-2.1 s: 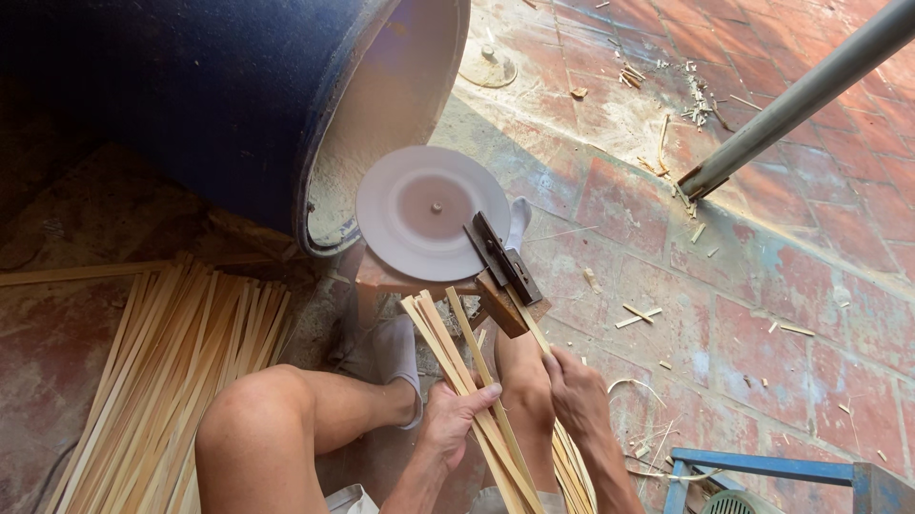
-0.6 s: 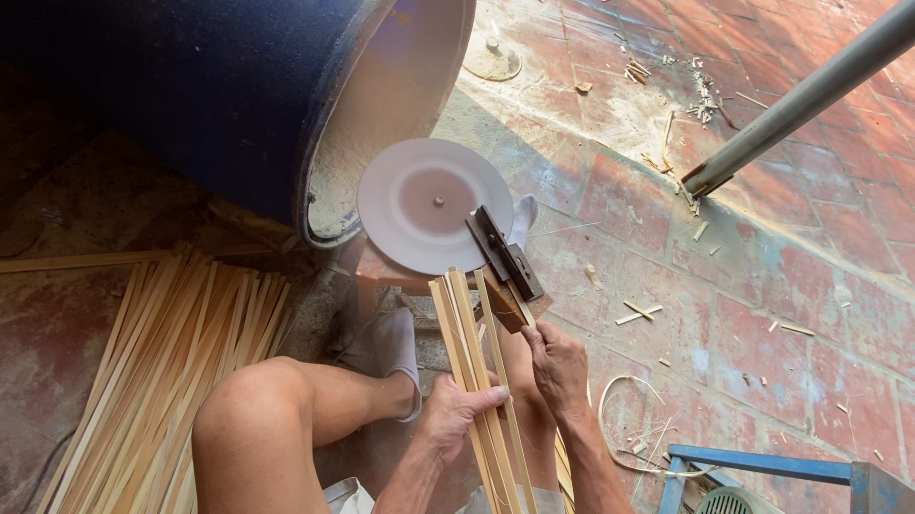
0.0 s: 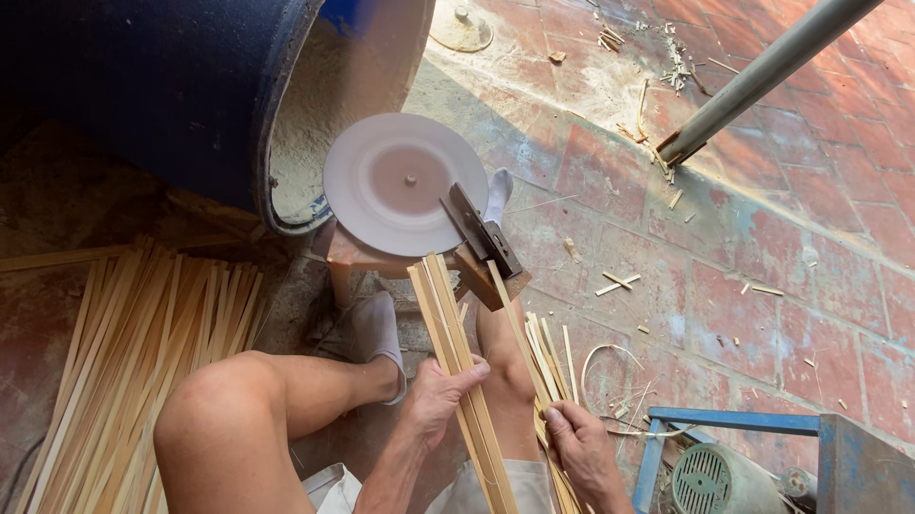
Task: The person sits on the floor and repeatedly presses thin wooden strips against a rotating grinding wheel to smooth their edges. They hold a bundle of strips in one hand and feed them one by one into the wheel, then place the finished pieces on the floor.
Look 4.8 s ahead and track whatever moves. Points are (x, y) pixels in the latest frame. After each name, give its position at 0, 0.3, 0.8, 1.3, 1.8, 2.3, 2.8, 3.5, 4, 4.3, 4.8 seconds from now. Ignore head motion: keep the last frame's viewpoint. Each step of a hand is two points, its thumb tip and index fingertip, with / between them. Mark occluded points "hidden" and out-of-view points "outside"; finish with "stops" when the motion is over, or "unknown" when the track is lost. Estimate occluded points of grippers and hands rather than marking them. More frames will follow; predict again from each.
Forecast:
small bundle of wooden strips: (463, 383) (469, 379) (465, 375) (465, 389) (467, 378) (465, 377) (463, 389) (464, 378) (464, 322) (474, 373) (465, 393)
thin wooden strip: (526, 357) (520, 317) (524, 317) hidden hidden hidden hidden hidden hidden hidden hidden
thin wooden strip: hidden hidden hidden (514, 360) (514, 298) (551, 359) hidden hidden hidden hidden hidden
thin wooden strip: hidden hidden hidden hidden hidden hidden (533, 348) (515, 305) (502, 286) (548, 337) hidden
left hand: (484, 369)/(484, 368) (489, 374)/(485, 367) (486, 367)/(484, 365) (487, 370)/(485, 367) (485, 360)/(483, 357) (483, 358)/(482, 355) (480, 358)/(480, 356) (481, 361)/(483, 359) (496, 321)/(493, 316) (496, 362)/(495, 353) (479, 368)/(477, 373)
right hand: (546, 415)/(539, 423) (532, 334)/(522, 335) (544, 339)/(531, 344) (534, 415)/(525, 419) (519, 304)/(512, 299) (581, 402)/(567, 403) (557, 406)/(563, 390) (523, 326)/(524, 314) (473, 345)/(477, 329) (568, 380)/(573, 364) (522, 327)/(523, 314)

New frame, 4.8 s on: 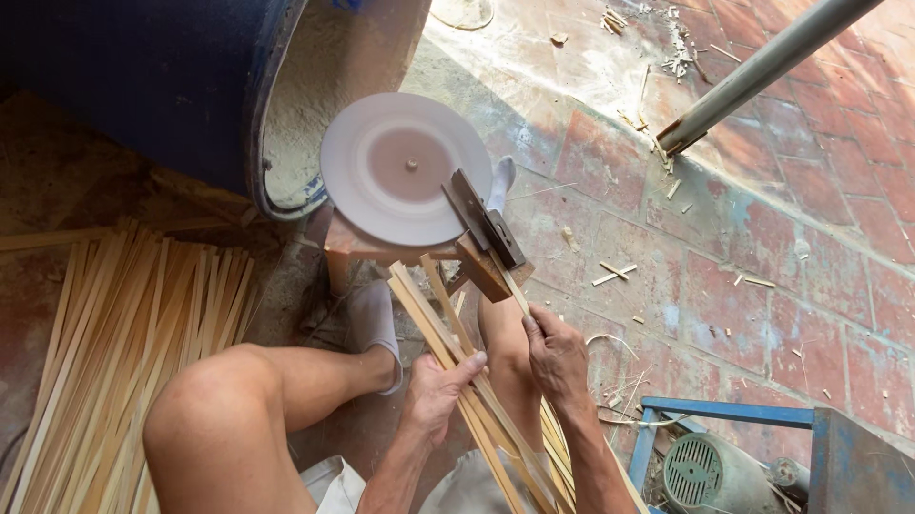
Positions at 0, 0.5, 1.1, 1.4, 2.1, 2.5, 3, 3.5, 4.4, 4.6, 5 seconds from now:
thin wooden strip: (522, 307) (520, 308) (554, 378) hidden hidden hidden hidden hidden hidden hidden hidden
thin wooden strip: hidden hidden hidden (521, 315) (570, 390) hidden hidden hidden hidden hidden hidden
thin wooden strip: hidden hidden hidden hidden hidden (524, 346) (510, 291) hidden hidden hidden hidden
left hand: (483, 358)/(481, 362) (480, 352)/(479, 357) (463, 334)/(467, 334) (473, 347)/(474, 337) (485, 356)/(482, 354) (475, 339)/(474, 347) (483, 356)/(483, 350) (488, 352)/(482, 355) (477, 353)/(479, 352) (477, 354)/(478, 359) (492, 363)/(490, 371)
right hand: (526, 317)/(527, 303) (529, 324)/(528, 312) (547, 403)/(548, 383) (526, 336)/(532, 320) (573, 401)/(579, 381) (542, 395)/(535, 396) (516, 294)/(508, 289) (587, 403)/(576, 401) (509, 302)/(513, 299) (498, 297)/(502, 302) (541, 429)/(561, 399)

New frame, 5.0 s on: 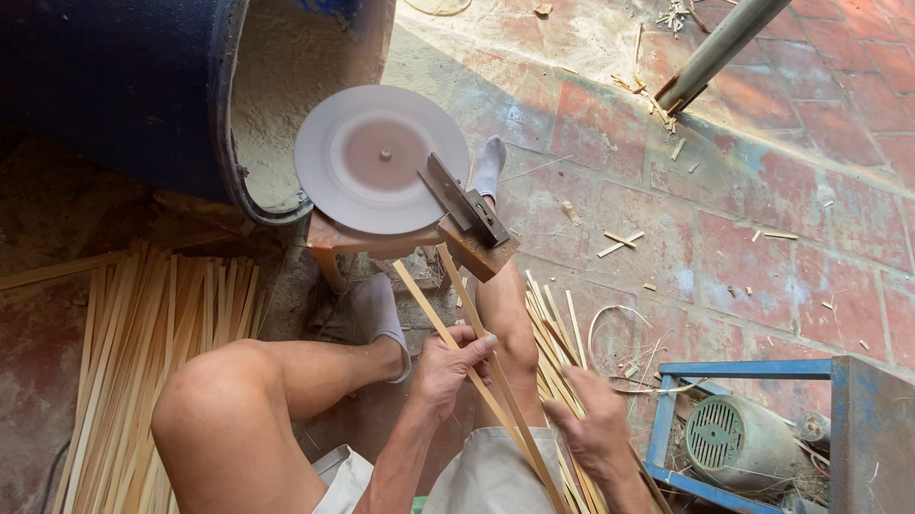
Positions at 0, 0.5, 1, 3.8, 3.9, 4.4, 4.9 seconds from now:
thick bundle of wooden strips: (182, 364) (182, 364) (182, 364) (186, 406) (166, 424) outside outside
thin wooden strip: hidden (526, 313) (502, 267) hidden hidden hidden hidden
left hand: (491, 339)/(491, 346) (467, 322)/(471, 335) (480, 335)/(477, 340) (207, 416)/(191, 393) (191, 435)/(170, 399) outside/(36, 399) (128, 367)/(115, 284)
right hand: (547, 400)/(565, 368) (543, 341)/(547, 327) (498, 267)/(502, 270) (489, 300)/(493, 278) (476, 300)/(480, 276) (212, 226)/(207, 117) outside

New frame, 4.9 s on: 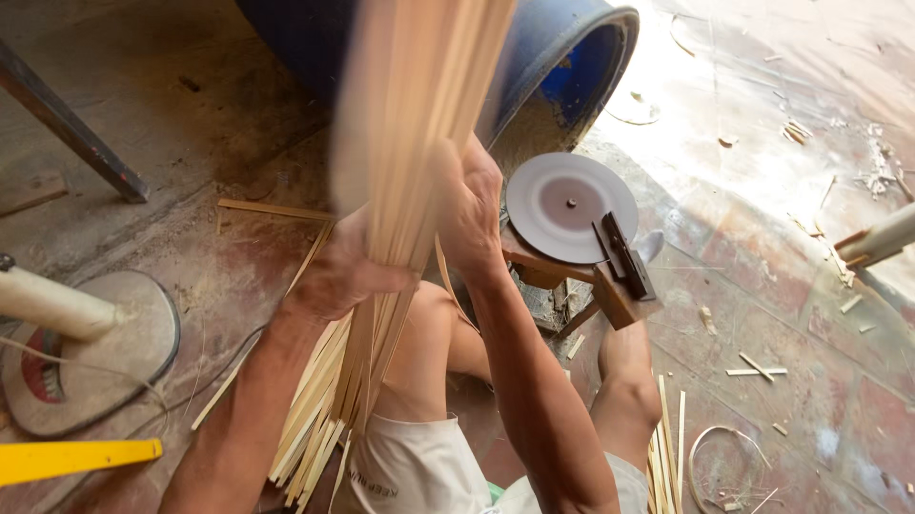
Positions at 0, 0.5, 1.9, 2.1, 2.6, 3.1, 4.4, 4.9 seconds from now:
thick bundle of wooden strips: (403, 200) (586, 172) (746, 353) (616, 398) (563, 495) outside (484, 314) (562, 452)
left hand: (408, 284)/(414, 235) (483, 387)/(471, 321) (738, 268)/(739, 181) (615, 364)/(628, 309) (540, 474)/(582, 447) outside (494, 315)/(493, 285) (516, 327)/(551, 311)
right hand: (434, 133)/(420, 113) (615, 104)/(595, 96) (623, 387)/(632, 363) (560, 433)/(590, 387) (513, 508)/(524, 474) outside (453, 422)/(506, 334) outside/(559, 495)

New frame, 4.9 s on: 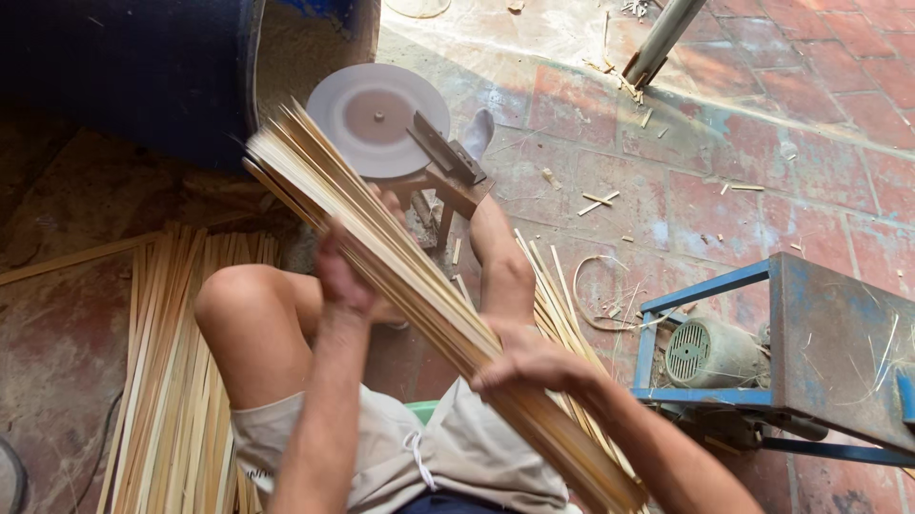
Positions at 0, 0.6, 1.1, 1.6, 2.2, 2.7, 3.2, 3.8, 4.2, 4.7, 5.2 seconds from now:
thick bundle of wooden strips: (429, 307) (455, 281) (447, 282) (447, 285) (446, 271) (461, 277) (463, 280) (451, 286) (456, 260) (462, 270) (458, 277)
thin wooden strip: hidden hidden (489, 221) (506, 234) (484, 202) (479, 199) hidden hidden hidden hidden hidden
thin wooden strip: hidden hidden hidden hidden hidden hidden (478, 264) (522, 253) (479, 200) (575, 284) hidden
left hand: (337, 219)/(369, 193) (443, 230)/(438, 220) (434, 242)/(438, 237) (441, 248)/(439, 242) (447, 243)/(445, 242) (464, 245)/(462, 247) (464, 253)/(465, 248) (454, 253)/(451, 249) (459, 228)/(458, 225) (465, 239)/(463, 233) (454, 245)/(454, 245)
right hand: (470, 386)/(454, 347) (468, 279)/(467, 276) (511, 260)/(506, 257) (524, 251)/(522, 263) (492, 207)/(485, 209) (489, 207)/(493, 223) (489, 299)/(488, 300) (544, 277)/(542, 290) (484, 199)/(481, 212) (553, 271)/(550, 268) (521, 250)/(523, 249)

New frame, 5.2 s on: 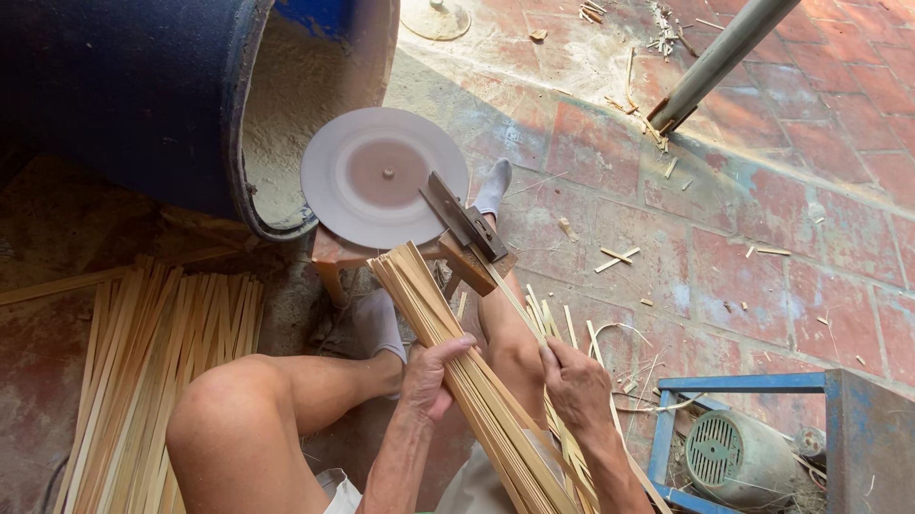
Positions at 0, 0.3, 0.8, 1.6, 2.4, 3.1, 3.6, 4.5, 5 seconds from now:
thick bundle of wooden strips: (469, 378) (461, 359) (461, 335) (463, 374) (474, 382) (465, 368) stops
thin wooden strip: (532, 328) (495, 276) (583, 325) hidden hidden hidden hidden hidden hidden
thin wooden strip: hidden hidden hidden hidden (491, 354) (499, 284) (580, 379) hidden hidden
thin wooden strip: hidden hidden hidden hidden hidden hidden hidden (503, 291) (534, 326)
left hand: (467, 340)/(467, 335) (474, 336)/(467, 322) (473, 318)/(466, 309) (465, 338)/(461, 329) (474, 343)/(468, 327) (472, 341)/(470, 331) (473, 340)/(472, 332) (475, 346)/(475, 338) (472, 341)/(467, 328)
right hand: (544, 345)/(544, 340) (498, 278)/(500, 286) (532, 351)/(533, 343) (514, 306)/(514, 295) (532, 398)/(529, 387) (501, 291)/(505, 292) (574, 387)/(581, 368) (513, 308)/(515, 304) (550, 345)/(549, 333)

